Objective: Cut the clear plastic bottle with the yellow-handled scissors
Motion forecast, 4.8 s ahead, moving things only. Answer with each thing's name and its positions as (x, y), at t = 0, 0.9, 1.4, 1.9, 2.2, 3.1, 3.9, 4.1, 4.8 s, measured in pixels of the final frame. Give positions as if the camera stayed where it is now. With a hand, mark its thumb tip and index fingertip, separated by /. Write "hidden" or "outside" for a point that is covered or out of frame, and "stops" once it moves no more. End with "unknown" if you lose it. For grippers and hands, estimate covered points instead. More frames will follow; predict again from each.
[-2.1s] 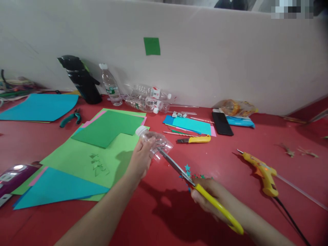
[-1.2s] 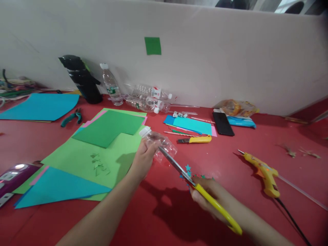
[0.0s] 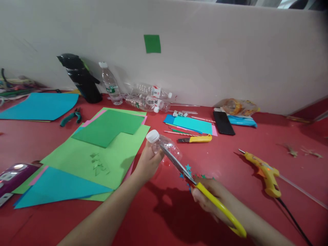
clear plastic bottle top with white cap: (164, 147) (163, 147) (163, 147) (165, 148) (164, 148) (160, 144) (155, 142) (155, 143) (152, 142)
yellow-handled scissors: (200, 187) (202, 186) (201, 185) (200, 186) (200, 186) (198, 182) (200, 179) (200, 179) (201, 187)
left hand: (167, 145)/(166, 142) (166, 148)/(166, 142) (165, 149)/(167, 142) (165, 149)/(168, 144) (165, 149)/(168, 143) (161, 145)/(160, 139) (156, 140)/(156, 135) (153, 143)/(155, 135) (153, 135)/(154, 135)
right hand: (191, 189)/(203, 200) (193, 187)/(202, 200) (191, 185)/(198, 200) (188, 187)/(202, 200) (187, 188)/(202, 199) (188, 188)/(199, 197) (189, 184)/(199, 189) (189, 185)/(198, 189) (194, 198)/(204, 201)

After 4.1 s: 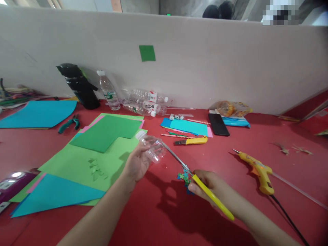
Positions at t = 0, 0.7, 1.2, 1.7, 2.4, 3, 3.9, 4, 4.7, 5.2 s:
clear plastic bottle top with white cap: (152, 146) (149, 145) (153, 147) (153, 146) (152, 146) (154, 147) (156, 148) (156, 148) (158, 149) (159, 151)
yellow-handled scissors: (196, 180) (197, 187) (197, 188) stops
left hand: (150, 146)/(152, 139) (149, 139)/(151, 138) (154, 141)/(154, 140) (154, 142)/(154, 141) (155, 142)/(154, 140) (155, 142)/(154, 140) (157, 144)/(158, 142) (158, 144)/(158, 142) (161, 146)/(160, 143) (165, 149)/(161, 145)
right hand: (185, 185)/(194, 189) (189, 197)/(200, 201) (187, 198)/(200, 202) (186, 194)/(200, 202) (184, 194)/(198, 201) (183, 193)/(199, 200) (182, 194)/(199, 202) stops

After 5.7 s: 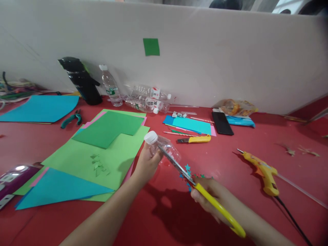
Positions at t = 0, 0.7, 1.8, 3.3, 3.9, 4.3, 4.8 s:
clear plastic bottle top with white cap: (162, 148) (163, 148) (155, 144) (147, 141) (154, 144) stops
yellow-handled scissors: (200, 189) (200, 188) (202, 179) (200, 187) stops
left hand: (167, 146)/(165, 143) (167, 148)/(163, 143) (160, 147)/(156, 136) (149, 135)/(150, 134) (156, 138)/(156, 137) stops
right hand: (187, 191)/(202, 200) (187, 191)/(204, 199) (188, 181)/(200, 190) (191, 195)/(204, 198) (190, 196)/(202, 201) (190, 192)/(203, 199) (187, 193)/(203, 198)

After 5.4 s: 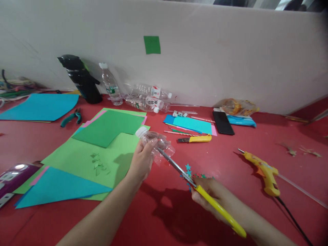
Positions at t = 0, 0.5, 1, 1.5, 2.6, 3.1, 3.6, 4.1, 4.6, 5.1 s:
clear plastic bottle top with white cap: (156, 143) (159, 145) (158, 145) (161, 146) (161, 148) (162, 147) (162, 147) (162, 147) (159, 145) (156, 144)
yellow-handled scissors: (200, 190) (200, 190) (200, 191) (201, 189) (201, 188) (200, 188) (200, 187) (201, 188) (199, 186) (199, 180)
left hand: (157, 138)/(156, 136) (160, 140)/(160, 138) (159, 140)/(160, 138) (164, 143)/(164, 140) (166, 144)/(166, 141) (167, 145)/(167, 142) (166, 147)/(167, 142) (166, 147)/(167, 142) (162, 142)/(161, 139) (151, 137)/(155, 134)
right hand: (192, 191)/(204, 200) (193, 194)/(202, 202) (192, 193)/(204, 201) (191, 191)/(203, 200) (187, 191)/(202, 200) (188, 192)/(200, 200) (188, 189)/(201, 199) (187, 192)/(204, 198) (185, 190)/(198, 198) (187, 184)/(199, 191)

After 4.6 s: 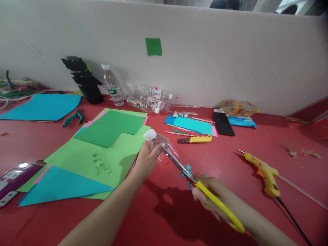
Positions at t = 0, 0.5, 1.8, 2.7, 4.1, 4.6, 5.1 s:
clear plastic bottle top with white cap: (160, 145) (157, 144) (152, 141) (155, 144) stops
left hand: (163, 142)/(162, 139) (152, 137)/(156, 134) (153, 134)/(154, 136) (159, 137)/(158, 137) (157, 136)/(156, 136) (159, 138)/(158, 137) (159, 138)/(158, 136)
right hand: (186, 190)/(199, 198) (188, 184)/(200, 191) (193, 194)/(204, 198) (192, 195)/(204, 200) (192, 191)/(204, 199) (193, 192)/(203, 201) (189, 189)/(203, 197)

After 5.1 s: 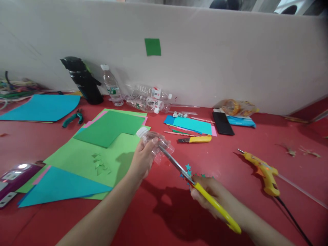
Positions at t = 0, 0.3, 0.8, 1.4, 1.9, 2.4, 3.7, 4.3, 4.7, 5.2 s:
clear plastic bottle top with white cap: (156, 143) (158, 145) (158, 145) (161, 146) (163, 148) (163, 148) (165, 148) (164, 148) (164, 148) (154, 142)
yellow-handled scissors: (198, 187) (199, 187) (199, 187) (200, 187) (200, 186) (200, 186) (201, 187) (200, 187) (200, 186) (203, 182)
left hand: (158, 138)/(157, 136) (161, 140)/(161, 138) (161, 140)/(161, 138) (165, 142)/(165, 140) (169, 145)/(166, 142) (169, 145)/(167, 142) (171, 147)/(168, 143) (170, 147)/(168, 143) (170, 147)/(167, 142) (160, 140)/(156, 134)
right hand: (189, 189)/(202, 197) (192, 189)/(202, 199) (188, 189)/(203, 197) (186, 189)/(202, 197) (188, 188)/(201, 197) (186, 189)/(203, 197) (190, 190)/(203, 199) (187, 191)/(202, 198) (187, 188)/(200, 199) (196, 188)/(201, 195)

